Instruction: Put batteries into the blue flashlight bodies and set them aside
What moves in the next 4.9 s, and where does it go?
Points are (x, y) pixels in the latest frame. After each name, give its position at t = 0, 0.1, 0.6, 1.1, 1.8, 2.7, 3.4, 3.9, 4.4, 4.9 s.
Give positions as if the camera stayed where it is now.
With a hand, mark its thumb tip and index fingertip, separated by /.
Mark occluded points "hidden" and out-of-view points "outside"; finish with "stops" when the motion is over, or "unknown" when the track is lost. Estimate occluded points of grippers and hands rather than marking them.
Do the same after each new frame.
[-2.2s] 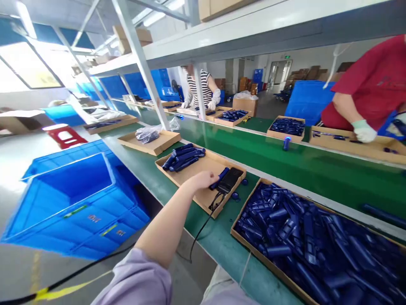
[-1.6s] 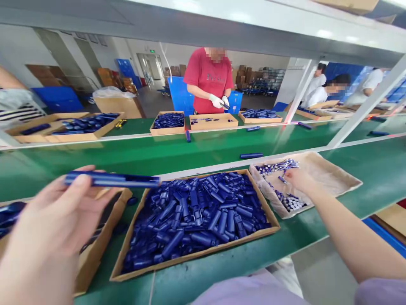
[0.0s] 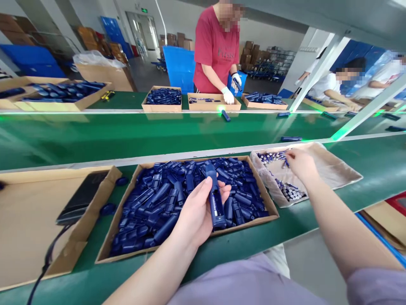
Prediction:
blue flashlight body: (215, 197) (213, 199) (229, 215) (217, 207) (228, 212) (223, 209) (216, 197) (227, 190) stops
small blue battery: (215, 206) (212, 209) (222, 221) hidden hidden hidden hidden hidden hidden hidden
small blue battery: hidden (288, 160) (250, 196) (222, 206) hidden hidden hidden hidden hidden hidden
small blue battery: hidden hidden hidden hidden (227, 216) (221, 217) (215, 205) hidden hidden hidden
blue battery cover: hidden hidden hidden hidden hidden hidden (242, 169) (224, 204) (226, 208) (223, 214)
left hand: (211, 180)/(216, 178) (212, 180)/(219, 179) (231, 191)/(232, 198) (224, 187)/(227, 202) (233, 190)/(231, 203) (228, 188)/(228, 200) (214, 186)/(222, 193) (220, 185)/(224, 178) (223, 187)/(226, 179) (228, 192)/(233, 193)
right hand: (283, 158)/(281, 159) (288, 158)/(288, 160) (258, 193)/(249, 188) (265, 175)/(256, 173) (238, 215)/(235, 220) (235, 235)/(220, 228) (243, 171)/(239, 166) (229, 200)/(224, 195) (230, 201)/(225, 198) (228, 204)/(237, 176)

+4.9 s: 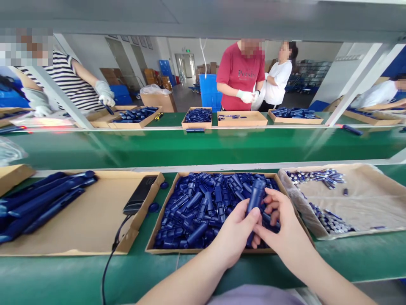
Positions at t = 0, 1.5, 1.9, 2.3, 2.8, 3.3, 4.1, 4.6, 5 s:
blue flashlight body: (255, 206) (275, 151) stops
blue flashlight body: hidden hidden hidden (263, 209) (244, 196) (240, 192) (253, 213) stops
small blue battery: hidden hidden hidden (317, 178) (252, 208) (248, 203) (250, 217) hidden hidden
small blue battery: hidden hidden hidden hidden hidden hidden (310, 188) (255, 219) (254, 219)
right hand: (257, 218)/(267, 191) (303, 156)/(304, 163) (330, 189)/(333, 190) (314, 183)/(313, 180) (261, 211)/(256, 211) (258, 228)/(245, 210) (310, 186)/(308, 183) (266, 226)/(257, 223) (266, 235)/(252, 226)

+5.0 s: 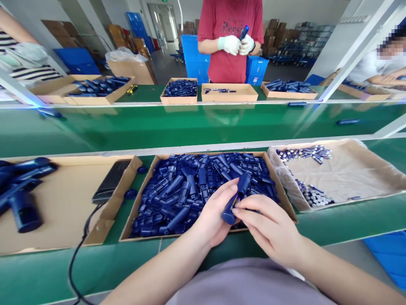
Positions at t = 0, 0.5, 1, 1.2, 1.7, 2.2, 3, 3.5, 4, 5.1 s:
blue flashlight body: (236, 198) (234, 197) (256, 175) (261, 179) (239, 188) (243, 204) (243, 198) (243, 196) (242, 194) (240, 181)
small blue battery: hidden hidden hidden hidden (266, 181) (238, 210) (241, 203) (241, 205) hidden hidden
small blue battery: hidden hidden hidden hidden hidden hidden (309, 177) (251, 197) (242, 200) (239, 194)
left hand: (238, 186)/(240, 180) (235, 185)/(240, 181) (256, 190)/(256, 162) (257, 190)/(260, 169) (239, 177)/(243, 190) (244, 189)/(247, 185) (242, 184)/(248, 183) (243, 185)/(243, 176) (239, 182)/(243, 176) (236, 184)/(242, 178)
right hand: (248, 220)/(234, 213) (306, 173)/(302, 171) (258, 175)/(243, 174) (256, 184)/(248, 181) (268, 184)/(260, 179) (243, 210)/(235, 209) (307, 174)/(304, 172) (258, 193)/(257, 191) (252, 210)/(244, 194) (266, 184)/(258, 171)

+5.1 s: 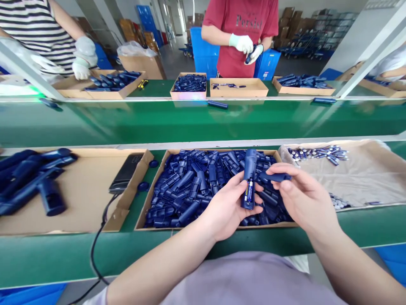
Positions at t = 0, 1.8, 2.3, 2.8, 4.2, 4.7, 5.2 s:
blue flashlight body: (249, 179) (164, 260) (237, 137) (362, 112) stops
blue flashlight body: (51, 196) (51, 196) (113, 175) (161, 160) (236, 180) (246, 189) (245, 182)
small blue battery: hidden hidden hidden hidden (247, 193) (254, 197) hidden
small blue battery: hidden hidden hidden hidden hidden (334, 184) (261, 190)
left hand: (247, 181)/(254, 176) (228, 226)/(230, 234) unknown

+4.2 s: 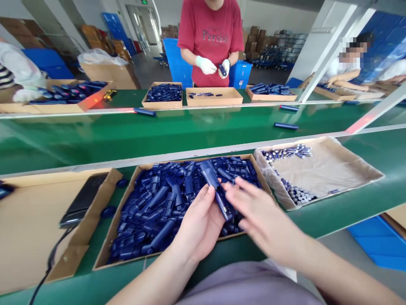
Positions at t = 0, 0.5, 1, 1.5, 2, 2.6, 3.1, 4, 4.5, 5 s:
blue flashlight body: (217, 190) (228, 198) (224, 192) (227, 196) (233, 200) (231, 202) (233, 204) (229, 202) (229, 202) (216, 195)
small blue battery: (223, 204) (230, 207) hidden hidden hidden hidden hidden hidden hidden hidden
small blue battery: hidden (303, 181) (235, 199) (230, 199) (238, 209) hidden hidden hidden hidden hidden
small blue battery: hidden hidden hidden (306, 186) (268, 197) (238, 214) (237, 214) (236, 212) (235, 208) (219, 206)
left hand: (213, 187)/(219, 181) (223, 192)/(231, 187) (231, 197)/(229, 187) (221, 191)/(231, 188) (232, 197)/(238, 189) (234, 199)/(240, 189) (233, 198)/(241, 190) (230, 196)/(236, 187) (230, 195)/(235, 184) (219, 190)/(225, 200)
right hand: (247, 213)/(232, 190) (299, 178)/(299, 180) (241, 206)/(238, 210) (300, 187)/(298, 186) (276, 189)/(275, 183) (247, 225)/(237, 209) (240, 207)/(234, 200) (247, 203)/(242, 199) (241, 202)/(236, 202) (261, 191)/(253, 188)

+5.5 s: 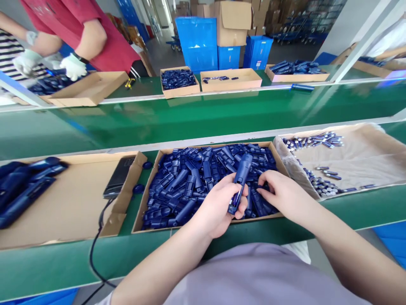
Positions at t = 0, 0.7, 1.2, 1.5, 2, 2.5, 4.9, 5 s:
blue flashlight body: (239, 184) (244, 180) (244, 178) (246, 175) (247, 175) (251, 176) (278, 126) (278, 126)
small blue battery: (237, 198) (240, 195) (242, 193) (243, 192) hidden hidden hidden hidden
blue battery cover: (261, 187) (271, 187) (257, 202) (262, 182) (248, 193) (247, 199) hidden hidden
left hand: (243, 187)/(247, 184) (254, 181)/(257, 182) (239, 177)/(248, 168) (240, 177)/(246, 169) stops
right hand: (261, 188)/(262, 187) (279, 178)/(279, 171) (247, 210)/(242, 202) (268, 185)/(258, 177) (253, 190)/(243, 184) (255, 188)/(241, 180) (322, 167)/(322, 169) (318, 166)/(319, 166)

